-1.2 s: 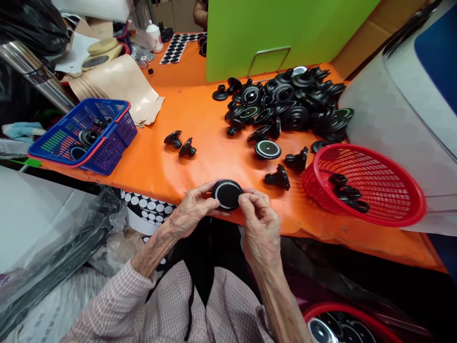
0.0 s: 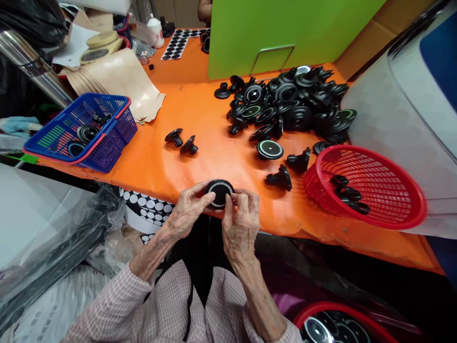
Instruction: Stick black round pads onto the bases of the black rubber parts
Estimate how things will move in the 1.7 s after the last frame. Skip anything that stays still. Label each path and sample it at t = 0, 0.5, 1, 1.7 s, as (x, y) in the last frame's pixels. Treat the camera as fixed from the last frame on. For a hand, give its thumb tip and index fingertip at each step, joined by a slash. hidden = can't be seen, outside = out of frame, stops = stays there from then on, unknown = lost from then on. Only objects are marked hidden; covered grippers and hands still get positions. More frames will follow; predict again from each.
black rubber part with round base: (218, 193) (190, 190) (160, 161) (178, 161)
black rubber part with round base: (280, 178) (279, 178) (220, 169) (188, 160)
left hand: (222, 194)/(223, 184) (186, 169)/(188, 178) (166, 142)/(164, 135) (181, 141)/(183, 137)
right hand: (229, 197)/(224, 199) (283, 182)/(279, 176) (229, 156)/(227, 146) (183, 149)/(188, 137)

